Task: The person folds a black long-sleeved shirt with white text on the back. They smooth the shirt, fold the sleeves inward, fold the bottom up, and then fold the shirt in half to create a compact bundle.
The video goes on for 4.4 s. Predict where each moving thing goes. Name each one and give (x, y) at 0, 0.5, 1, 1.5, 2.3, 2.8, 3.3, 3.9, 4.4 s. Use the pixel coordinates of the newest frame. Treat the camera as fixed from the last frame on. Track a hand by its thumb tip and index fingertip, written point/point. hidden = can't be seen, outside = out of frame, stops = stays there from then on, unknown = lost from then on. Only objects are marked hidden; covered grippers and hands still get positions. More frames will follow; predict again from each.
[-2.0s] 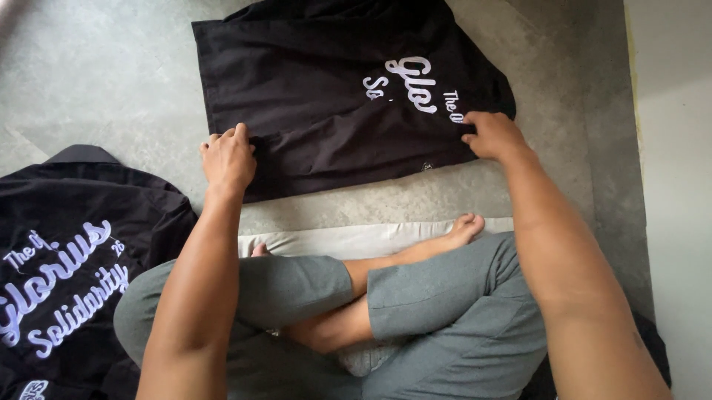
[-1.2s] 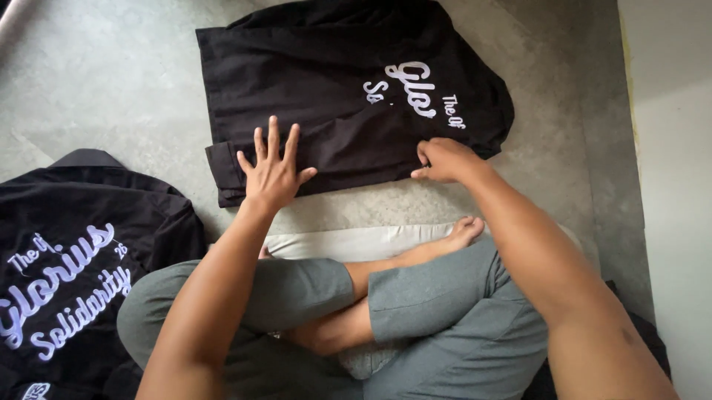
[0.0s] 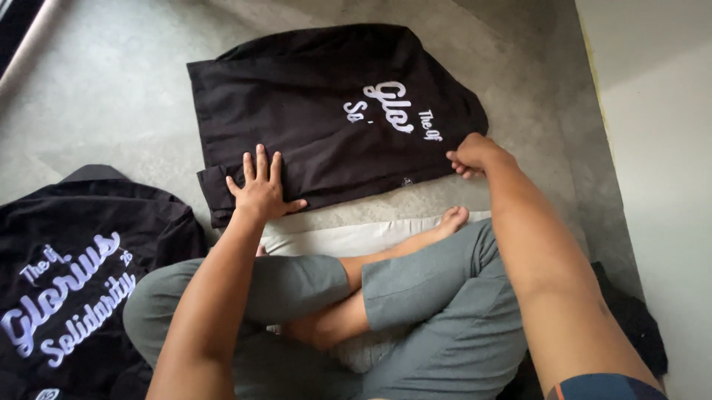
black long-sleeved shirt with white text: (334, 117) (336, 128) (340, 128) (327, 131) (345, 139) (346, 144) (346, 146) (350, 150) (353, 163)
left hand: (305, 207)/(277, 155) (281, 168)/(254, 142) (206, 99)/(193, 78) (179, 72)/(185, 68) (195, 97)/(196, 93) (204, 98)/(200, 92) (214, 90)/(214, 87) (215, 120)/(213, 112) (231, 158)/(227, 155)
right hand: (450, 157)/(453, 169) (459, 149)/(467, 157) (448, 47)/(442, 42) (442, 18)/(446, 9) (438, 78)/(442, 66) (451, 102)/(451, 98) (425, 4)/(431, 0) (421, 51)/(437, 65) (419, 131)/(442, 134)

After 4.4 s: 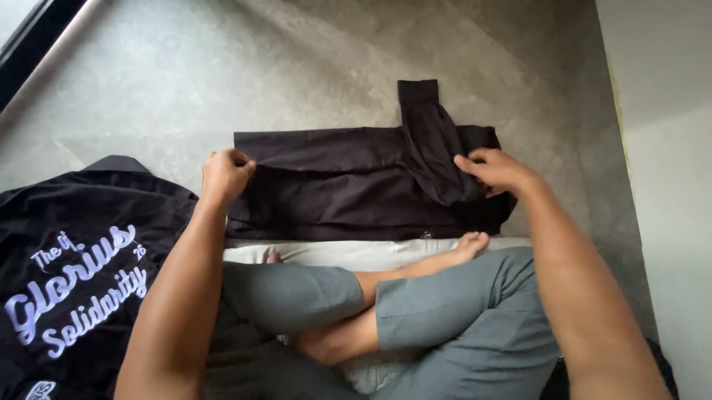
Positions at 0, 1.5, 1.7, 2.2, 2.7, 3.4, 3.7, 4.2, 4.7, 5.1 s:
left hand: (253, 165)/(249, 162) (240, 157)/(233, 143) (236, 156)/(240, 146) (233, 173)/(239, 160) (262, 159)/(243, 145) (304, 180)/(278, 133) (299, 165)/(276, 132) (294, 160)/(269, 127) (294, 161)/(270, 126) (285, 155)/(265, 129)
right hand: (448, 157)/(467, 162) (460, 154)/(484, 128) (474, 161)/(465, 151) (485, 170)/(473, 162) (447, 153)/(460, 135) (399, 170)/(408, 144) (432, 158)/(457, 135) (429, 165)/(457, 137) (393, 167)/(399, 141) (393, 172)/(397, 144)

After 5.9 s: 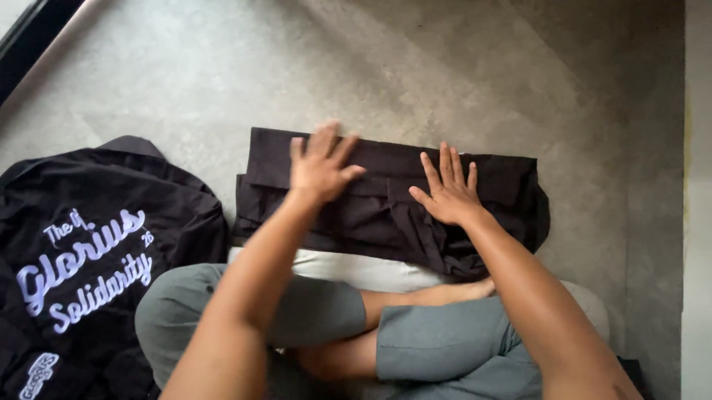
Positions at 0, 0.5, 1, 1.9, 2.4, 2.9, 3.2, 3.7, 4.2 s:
left hand: (361, 170)/(354, 138) (309, 157)/(279, 125) (410, 196)/(388, 169) (259, 177)/(251, 154) (239, 158)/(229, 145) (239, 153)/(233, 149) (271, 153)/(263, 125) (273, 161)/(240, 128) (245, 159)/(223, 137)
right hand: (411, 189)/(423, 155) (415, 185)/(423, 154) (480, 201)/(484, 181) (471, 198)/(474, 183) (489, 168)/(488, 160) (500, 168)/(500, 163) (421, 171)/(439, 142) (436, 178)/(472, 152) (429, 193)/(459, 137)

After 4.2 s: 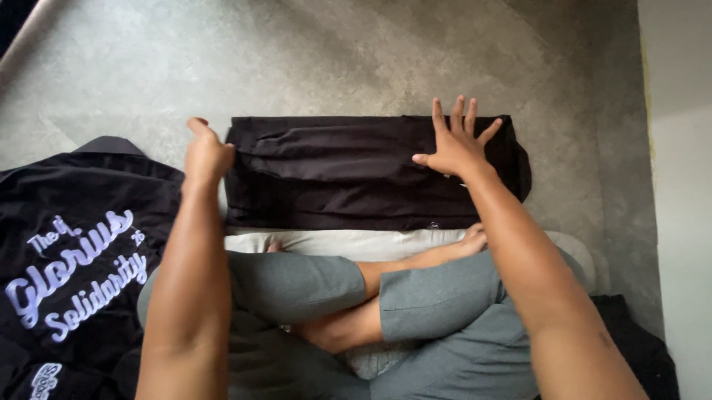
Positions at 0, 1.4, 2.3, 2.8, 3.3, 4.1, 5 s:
black long-sleeved shirt with white text: (376, 173) (394, 165) (408, 161) (408, 165) (415, 166) (411, 162) (427, 163)
left hand: (228, 147)/(203, 127) (315, 162)/(283, 124) (288, 157)/(255, 151) (291, 164)/(266, 155) (297, 176)/(276, 161) (296, 158)/(285, 134) (332, 165)/(315, 135)
right hand: (415, 159)/(438, 101) (450, 117)/(477, 101) (388, 168)/(398, 136) (391, 179)/(400, 142) (397, 183)/(405, 145) (330, 183)/(341, 148) (334, 152)/(327, 150)

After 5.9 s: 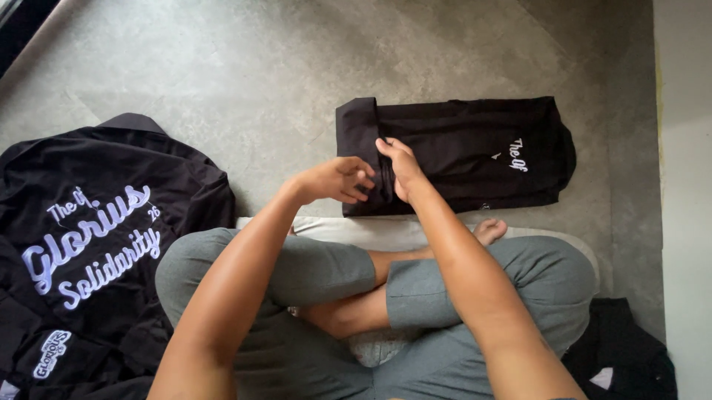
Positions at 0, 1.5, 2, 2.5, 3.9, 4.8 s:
black long-sleeved shirt with white text: (454, 156) (459, 155) (460, 154) (460, 151) (462, 157) (420, 158)
left hand: (367, 172)/(372, 175) (358, 160)/(358, 147) (361, 159)/(363, 136) (391, 148)/(385, 114) (358, 155)/(345, 147) (333, 142)/(318, 124)
right hand: (383, 141)/(383, 141) (388, 148)/(408, 123) (359, 181)/(377, 138) (349, 189)/(377, 137) (389, 157)/(399, 152) (369, 154)/(363, 147)

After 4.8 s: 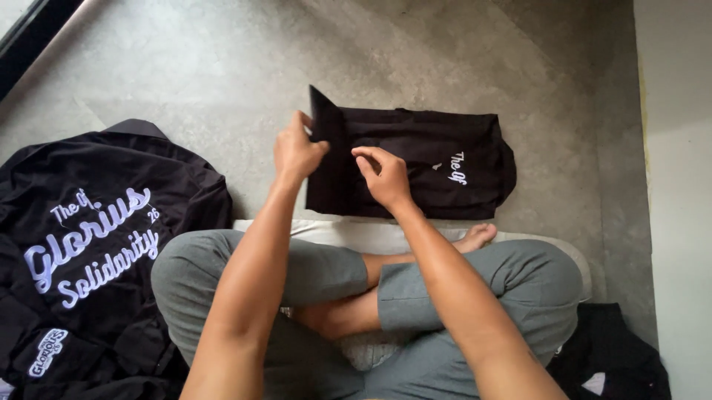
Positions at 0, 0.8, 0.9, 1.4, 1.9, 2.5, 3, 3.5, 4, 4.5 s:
black long-sleeved shirt with white text: (408, 161) (425, 163) (421, 164) (412, 162) (419, 159) (389, 159) (370, 154) (366, 154) stops
left hand: (324, 146)/(310, 128) (339, 148)/(346, 148) (342, 147)/(345, 152) (355, 126)/(371, 151) (359, 141)/(355, 147) (345, 131)/(340, 139) (341, 138)/(325, 144) (340, 143)/(316, 138) (342, 144)/(302, 121) (368, 137)/(351, 108)
right hand: (358, 157)/(353, 150) (390, 150)/(396, 144) (387, 147)/(399, 144) (384, 153)/(386, 148) (432, 149)/(447, 141) (400, 154)/(403, 145) (409, 146)/(426, 138) (396, 146)/(407, 126) (348, 184)/(358, 147) (345, 187)/(358, 150)

